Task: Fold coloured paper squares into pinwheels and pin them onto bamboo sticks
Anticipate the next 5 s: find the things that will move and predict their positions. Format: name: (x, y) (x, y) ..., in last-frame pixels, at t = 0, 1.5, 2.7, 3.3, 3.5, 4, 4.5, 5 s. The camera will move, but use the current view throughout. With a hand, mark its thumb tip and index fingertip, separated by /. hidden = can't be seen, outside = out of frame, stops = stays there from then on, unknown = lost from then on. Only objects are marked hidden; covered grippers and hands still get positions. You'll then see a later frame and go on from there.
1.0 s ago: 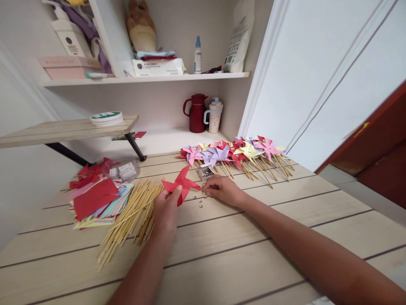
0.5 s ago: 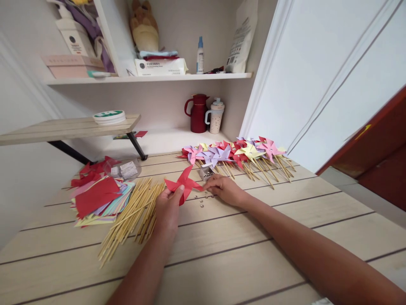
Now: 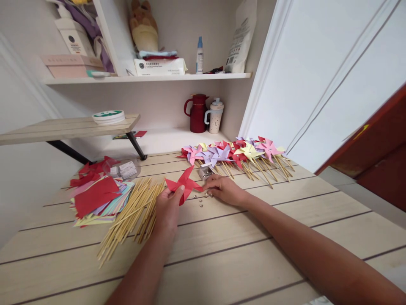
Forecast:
right hand: (209, 192)/(201, 193) (213, 190)/(210, 194) (215, 190)/(207, 189) (221, 195)/(216, 195) (225, 197)/(219, 196) (229, 199)/(224, 197) (225, 196)/(222, 198) (220, 195)/(216, 195)

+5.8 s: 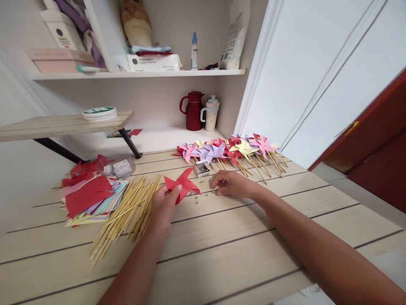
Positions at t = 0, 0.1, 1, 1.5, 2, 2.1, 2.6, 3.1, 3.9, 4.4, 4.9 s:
red paper pinwheel: (181, 184) (181, 184) (182, 185) (183, 184) (183, 185) (182, 184) (180, 183) (184, 184) (191, 188) (193, 190) (193, 190)
small metal thumbtack: (214, 192) (212, 193) (213, 192) (212, 192) (212, 192) (212, 191) (215, 171) (202, 185) hidden hidden hidden
left hand: (183, 186)/(182, 184) (183, 186)/(182, 184) (183, 186)/(182, 185) (183, 186)/(183, 185) (183, 186)/(182, 185) (183, 186)/(183, 185) (181, 185)/(180, 184) (185, 185)/(184, 184) (194, 188)/(191, 185) (195, 188)/(193, 188) (194, 188)/(192, 190)
right hand: (217, 194)/(213, 190) (215, 193)/(213, 190) (216, 193)/(213, 191) (215, 193)/(212, 192) (215, 192)/(213, 194) (214, 191)/(212, 193) (214, 172)/(216, 173) (201, 184)/(203, 187) (195, 188)/(199, 193) stops

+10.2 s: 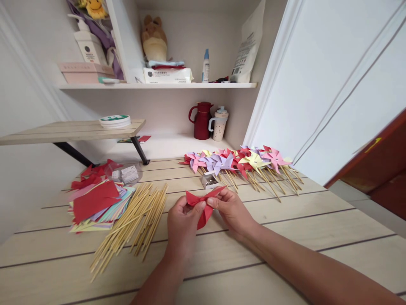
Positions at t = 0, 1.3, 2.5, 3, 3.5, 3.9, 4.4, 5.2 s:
left hand: (207, 201)/(203, 198) (206, 202)/(203, 201) (202, 200)/(200, 200) (200, 202)/(201, 203) (198, 196)/(194, 188) (202, 203)/(200, 203) stops

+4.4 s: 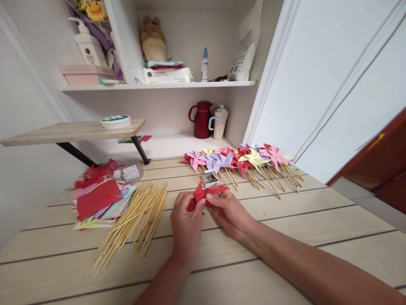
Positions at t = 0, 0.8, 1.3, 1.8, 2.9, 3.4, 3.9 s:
red paper pinwheel: (204, 195) (202, 195) (201, 195) (208, 203) (218, 211) (219, 212) (218, 208)
left hand: (201, 199)/(201, 200) (202, 198)/(202, 201) (201, 198)/(201, 200) (201, 204)/(204, 202) (198, 209)/(211, 207) stops
right hand: (207, 196)/(208, 194) (206, 197)/(208, 193) (206, 198)/(208, 194) (211, 199)/(206, 199) (217, 203)/(213, 204) (222, 201)/(215, 204) (220, 200)/(218, 203)

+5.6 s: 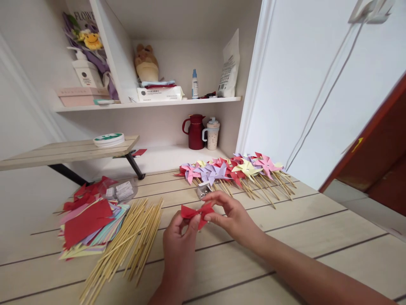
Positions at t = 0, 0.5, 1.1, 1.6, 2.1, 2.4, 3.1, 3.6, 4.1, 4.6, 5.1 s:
red paper pinwheel: (199, 213) (194, 210) (207, 221) (208, 225) (208, 203) (209, 203) (213, 197) (219, 191) (219, 190) (217, 193) (215, 194)
left hand: (199, 214)/(198, 212) (195, 211)/(194, 207) (193, 224)/(203, 221) (192, 227)/(204, 223) (192, 211)/(192, 210) (192, 212)/(192, 207) (198, 228)/(205, 223) (147, 206)/(151, 207) (126, 227)/(131, 229) (135, 232)/(133, 235) (132, 227)/(133, 232)
right hand: (204, 215)/(204, 203) (205, 210)/(207, 190) (206, 222)/(212, 219) (208, 223)/(210, 225) (211, 200)/(218, 201) (212, 200)/(219, 200) (216, 199)/(221, 195) (220, 192)/(225, 187) (221, 191)/(225, 186) (219, 194)/(223, 188) (218, 194)/(222, 193)

